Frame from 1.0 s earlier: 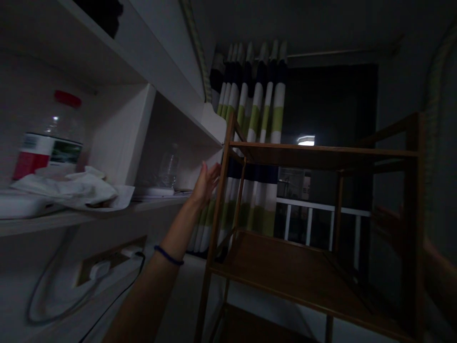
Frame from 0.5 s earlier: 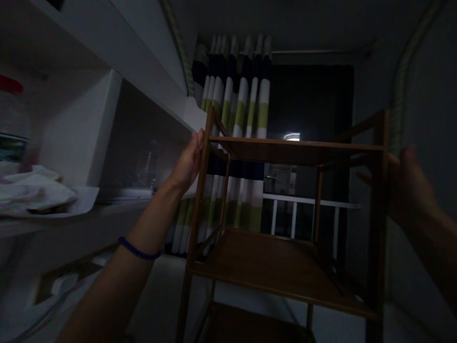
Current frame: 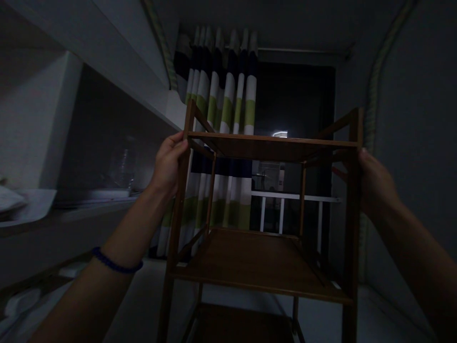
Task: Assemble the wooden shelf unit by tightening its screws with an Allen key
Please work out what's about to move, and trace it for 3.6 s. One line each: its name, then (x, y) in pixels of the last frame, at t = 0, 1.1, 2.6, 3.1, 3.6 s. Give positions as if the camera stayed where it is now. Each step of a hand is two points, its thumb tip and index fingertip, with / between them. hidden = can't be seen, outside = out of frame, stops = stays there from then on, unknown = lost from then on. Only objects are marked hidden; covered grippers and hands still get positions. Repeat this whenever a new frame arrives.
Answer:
wooden shelf unit: (266, 224) (290, 226) (285, 245) (289, 247) (312, 237)
left hand: (190, 141)/(188, 133) (222, 150)/(219, 137) (275, 165)/(290, 176) (280, 176)/(275, 160) (279, 177)/(275, 160)
right hand: (360, 149)/(346, 147) (371, 158)/(360, 154) unknown

